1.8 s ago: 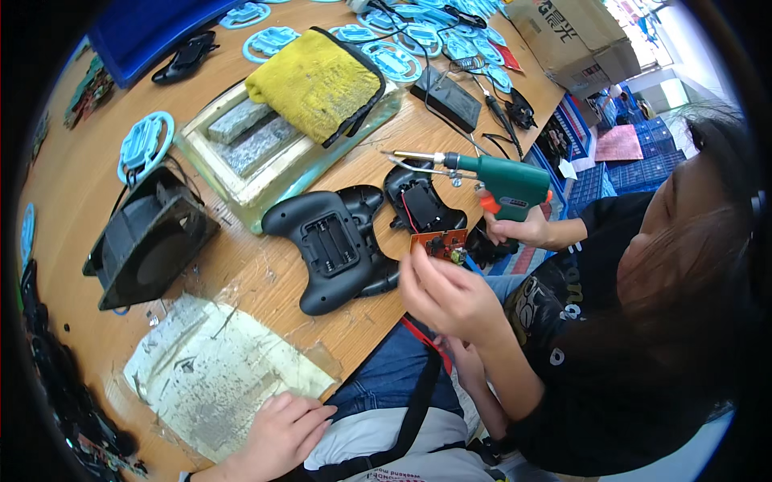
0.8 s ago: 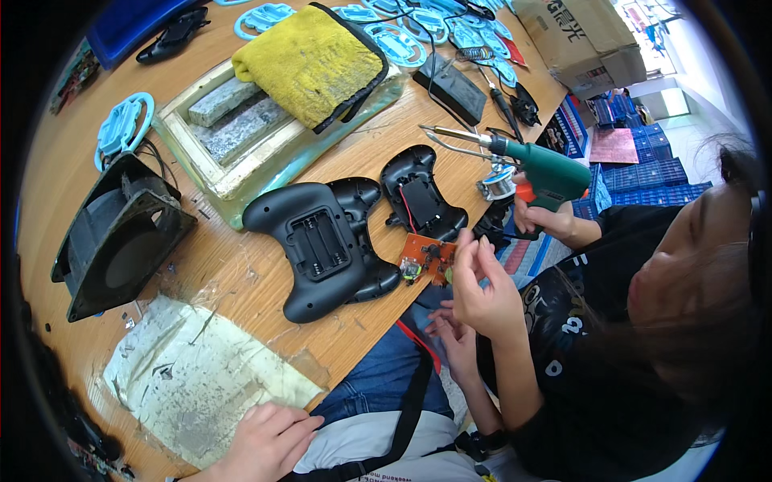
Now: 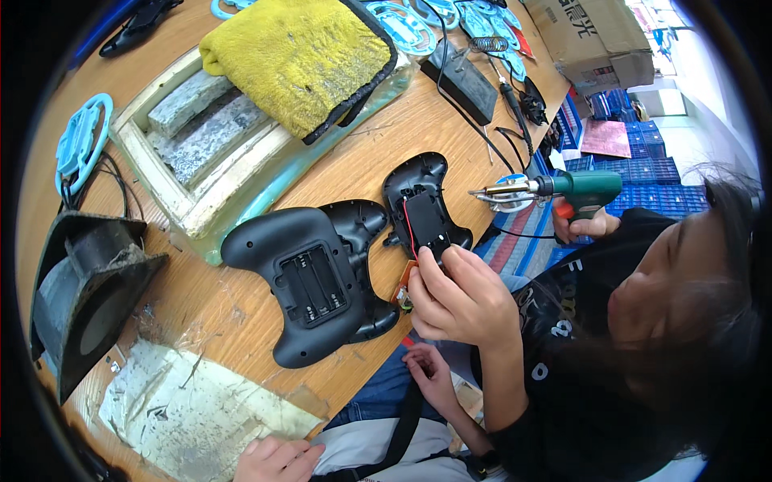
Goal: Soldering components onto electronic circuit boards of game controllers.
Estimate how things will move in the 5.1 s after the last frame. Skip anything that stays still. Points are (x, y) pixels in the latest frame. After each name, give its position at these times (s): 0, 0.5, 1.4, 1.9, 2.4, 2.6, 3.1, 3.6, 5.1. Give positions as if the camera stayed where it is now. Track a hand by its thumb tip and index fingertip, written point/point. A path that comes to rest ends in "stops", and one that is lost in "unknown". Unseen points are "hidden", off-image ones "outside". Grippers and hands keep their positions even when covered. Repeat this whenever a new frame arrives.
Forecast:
right hand: (409, 361)/(410, 349) (407, 363)/(406, 356) (408, 358)/(408, 357) (408, 360)/(408, 350) (435, 337)/(435, 326) (450, 334)/(449, 322) (403, 355)/(403, 342) (401, 358)/(403, 345) (396, 352)/(397, 340)

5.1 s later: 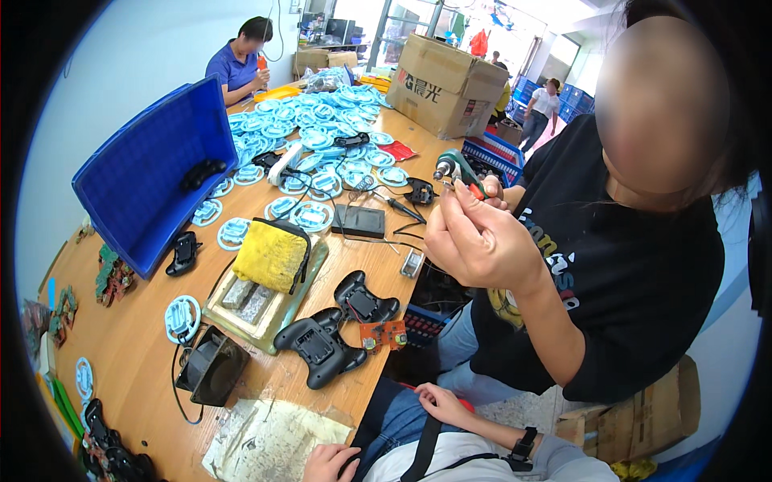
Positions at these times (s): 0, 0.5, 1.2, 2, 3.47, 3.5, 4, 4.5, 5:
left hand: (355, 463)/(356, 451) (355, 463)/(356, 452) (355, 463)/(356, 451) (353, 463)/(355, 451) (420, 454)/(409, 442) (420, 453)/(409, 441) (416, 453)/(406, 443) (422, 450)/(411, 442) (426, 451)/(415, 442)
right hand: (421, 400)/(418, 392) (420, 400)/(417, 391) (418, 400)/(415, 391) (418, 400)/(414, 391) (402, 371)/(398, 358) (402, 371)/(398, 358) (404, 371)/(400, 358) (411, 370)/(406, 358) (407, 376)/(401, 377)

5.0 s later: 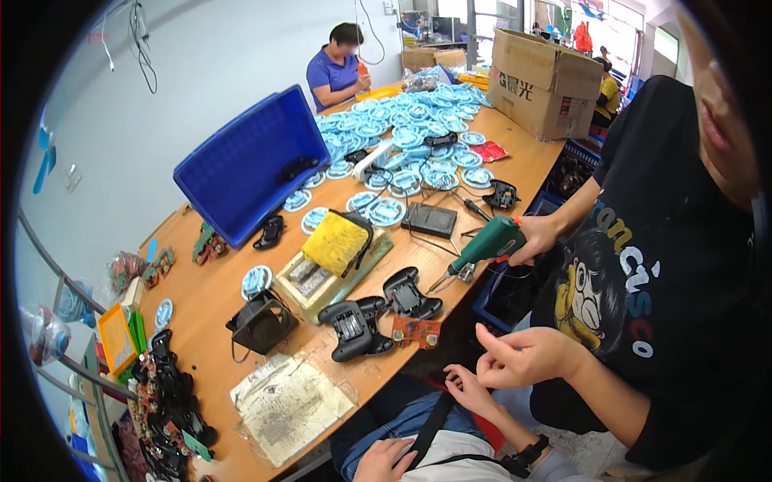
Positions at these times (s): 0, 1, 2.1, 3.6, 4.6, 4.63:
green soldering gun: (492, 242) (492, 242) (492, 242) (492, 242) (457, 250) (453, 250)
left hand: (412, 455)/(408, 443) (456, 435)/(461, 434) (460, 450)/(462, 441) (464, 392)/(471, 385) (421, 337)/(416, 327) (421, 334)/(416, 324)
right hand: (448, 381)/(443, 381) (463, 362)/(463, 352) (460, 360)/(460, 352) (497, 288)/(506, 275) (472, 281)/(442, 305) (474, 282)/(445, 310)

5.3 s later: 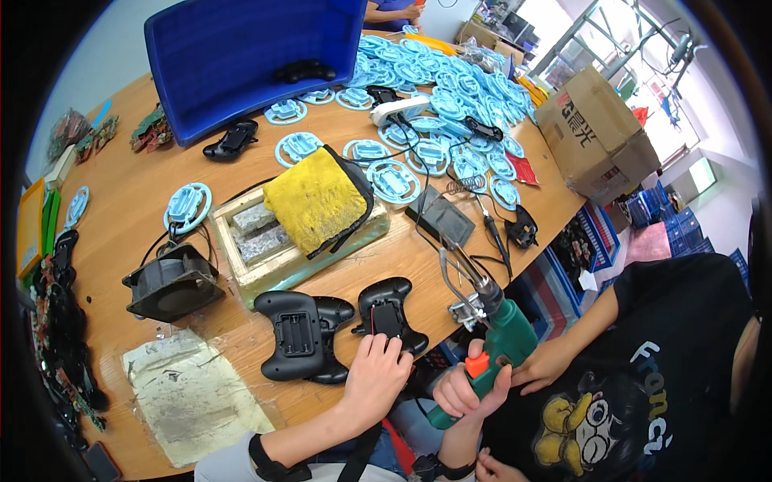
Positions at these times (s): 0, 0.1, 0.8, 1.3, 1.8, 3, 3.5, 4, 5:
green soldering gun: (507, 335) (508, 337) (510, 341) (524, 321) (504, 300) (455, 323) (435, 320) (429, 300) (444, 297)
black controller shell with red wire: (390, 315) (390, 315) (385, 311) (189, 464) hidden hidden hidden hidden hidden
red circuit board with wires: (400, 369) (400, 369) (399, 368) outside outside hidden hidden hidden hidden
black controller shell: (293, 335) (293, 335) (293, 335) (293, 335) (293, 335) (295, 332) (192, 407) stops
black controller shell: (330, 331) (330, 331) (330, 331) (330, 331) (330, 331) (330, 331) (330, 331) (299, 346) (280, 390)
left hand: (401, 370)/(399, 363) (401, 371)/(397, 365) (398, 358)/(390, 350) outside/(173, 481) outside (326, 376)/(317, 339) (190, 444)/(162, 419) (321, 393)/(318, 362) (107, 367)/(99, 355)
right hand: (515, 365)/(474, 352) (516, 367)/(476, 353) (515, 372)/(476, 359) (511, 370)/(469, 352) (464, 381)/(417, 359) (436, 368)/(404, 345) (414, 361)/(383, 341) (411, 338)/(383, 319) (424, 327)/(400, 311)

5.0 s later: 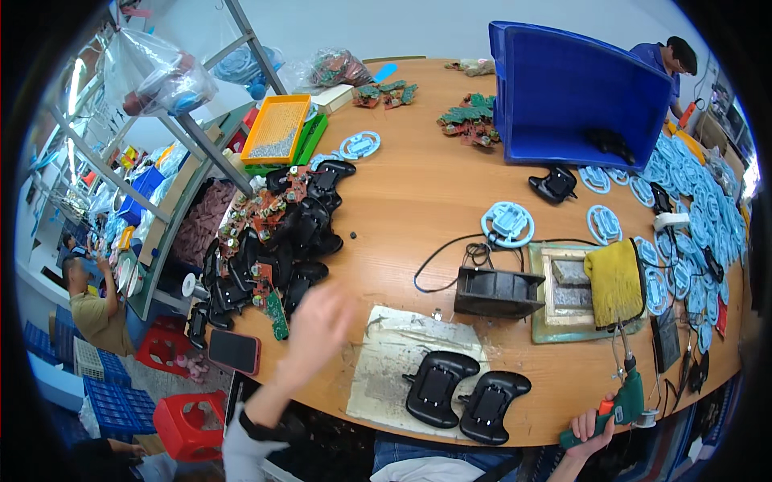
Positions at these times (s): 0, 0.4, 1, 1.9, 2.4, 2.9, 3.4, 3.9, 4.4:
green soldering gun: (628, 399) (623, 405) (621, 410) (610, 400) (621, 398) (623, 395) (623, 395) (620, 399) (564, 443)
black controller shell: (437, 387) (437, 387) (437, 387) (436, 387) (467, 404) (459, 403) stops
black controller shell: (491, 405) (491, 405) (491, 405) (487, 404) (515, 407) stops
pile of green and red circuit boards: (470, 120) (470, 120) (433, 132) (401, 235) stops
red circuit board with joysticks: hidden hidden hidden (418, 271) (418, 271) (415, 266) (346, 331) (383, 373) hidden
left hand: (351, 309)/(347, 294) (437, 180)/(439, 146) (464, 166)/(453, 133) (445, 444)/(474, 404) (472, 426)/(478, 394) (417, 267)/(414, 275) (323, 296)/(321, 303) (393, 374)/(398, 359) (409, 388)/(408, 383)
right hand: (615, 415)/(608, 394) (610, 425)/(603, 408) (608, 428)/(601, 407) (599, 425)/(585, 398) (615, 418)/(599, 397) (616, 414)/(600, 393) (615, 414)/(600, 394) (619, 421)/(593, 404) (551, 469)/(528, 442)

